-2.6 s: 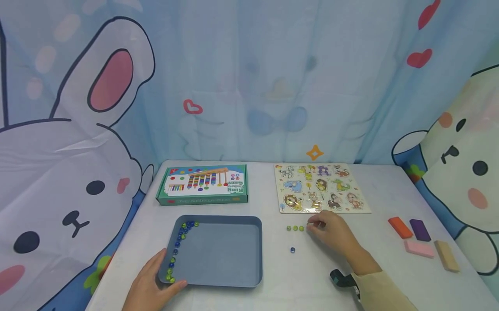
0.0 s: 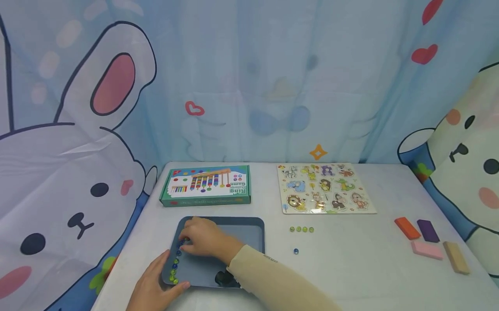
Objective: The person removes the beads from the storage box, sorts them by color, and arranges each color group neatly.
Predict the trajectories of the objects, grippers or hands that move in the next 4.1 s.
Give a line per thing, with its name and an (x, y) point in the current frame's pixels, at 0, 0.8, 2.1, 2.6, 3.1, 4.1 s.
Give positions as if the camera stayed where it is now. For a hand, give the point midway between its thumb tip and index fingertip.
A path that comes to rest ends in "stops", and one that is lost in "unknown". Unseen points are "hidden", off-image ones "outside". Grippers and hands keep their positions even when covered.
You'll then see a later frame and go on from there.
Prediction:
light blue glass bead: (179, 253) hidden (235, 213) (278, 215) (302, 232) (303, 248)
right hand: (188, 244) (186, 254) (242, 215) (286, 216) (308, 235) (310, 250)

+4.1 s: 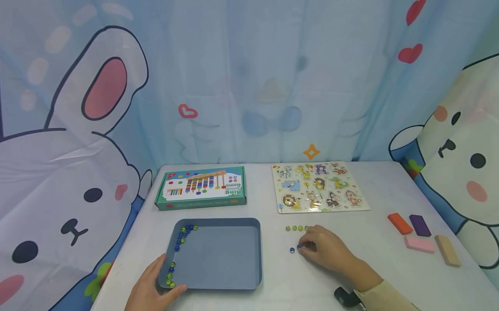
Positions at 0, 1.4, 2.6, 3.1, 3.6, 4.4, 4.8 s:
green glass bead: (172, 264) (172, 264) (172, 264) (172, 264) (187, 251) (213, 229) (253, 216)
right hand: (306, 248) (251, 218) (183, 257) (182, 262) (182, 262) (220, 230) (261, 217)

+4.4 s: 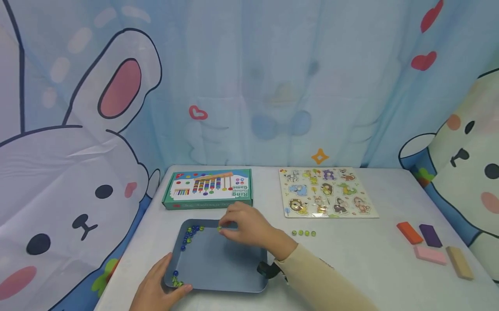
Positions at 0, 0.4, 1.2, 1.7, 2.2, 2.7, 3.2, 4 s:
green glass bead: (220, 230) (260, 218) (315, 219) (319, 231) stops
right hand: (227, 231) (267, 220) (322, 223) (327, 233) (327, 236) (326, 236) (320, 225) (265, 213)

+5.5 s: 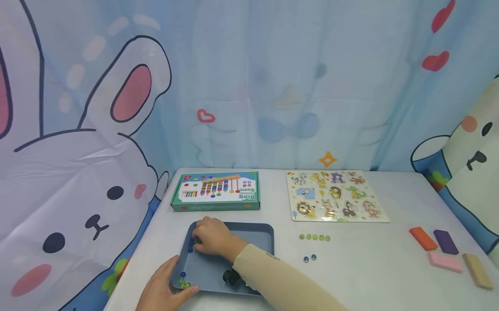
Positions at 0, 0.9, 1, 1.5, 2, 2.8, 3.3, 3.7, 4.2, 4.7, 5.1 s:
blue glass bead: hidden hidden hidden hidden (205, 241) (254, 216) (295, 220) (315, 236) (321, 248) (323, 255) (323, 255)
right hand: (201, 244) (198, 249) (198, 250) (201, 250) (210, 244) (259, 219) (302, 225) (322, 237) (328, 251) (328, 259) (328, 259)

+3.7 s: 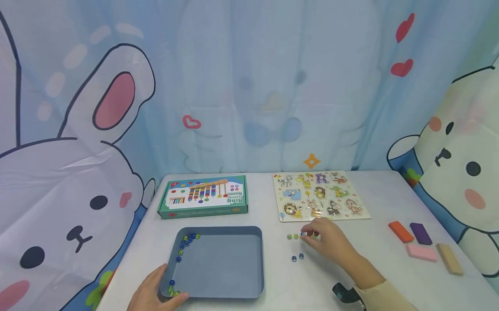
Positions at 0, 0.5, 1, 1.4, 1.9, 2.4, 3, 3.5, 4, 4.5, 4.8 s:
blue glass bead: (302, 234) (309, 246) (310, 253) stops
right hand: (308, 236) (315, 248) (315, 256) (315, 256) (318, 251) (309, 233) (256, 223) (211, 241) (190, 264) (188, 273) (185, 277)

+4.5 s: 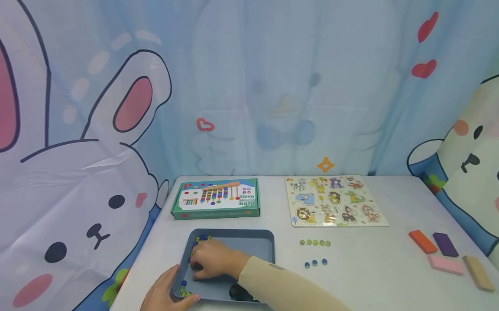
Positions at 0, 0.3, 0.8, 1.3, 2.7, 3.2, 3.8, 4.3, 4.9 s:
dark blue glass bead: (184, 283) (184, 283) (184, 283) (185, 283) (273, 217) (311, 231) (331, 253) (332, 258) (332, 261)
right hand: (199, 274) (197, 278) (194, 283) (193, 285) (279, 222) (317, 234) (337, 255) (337, 262) (341, 253)

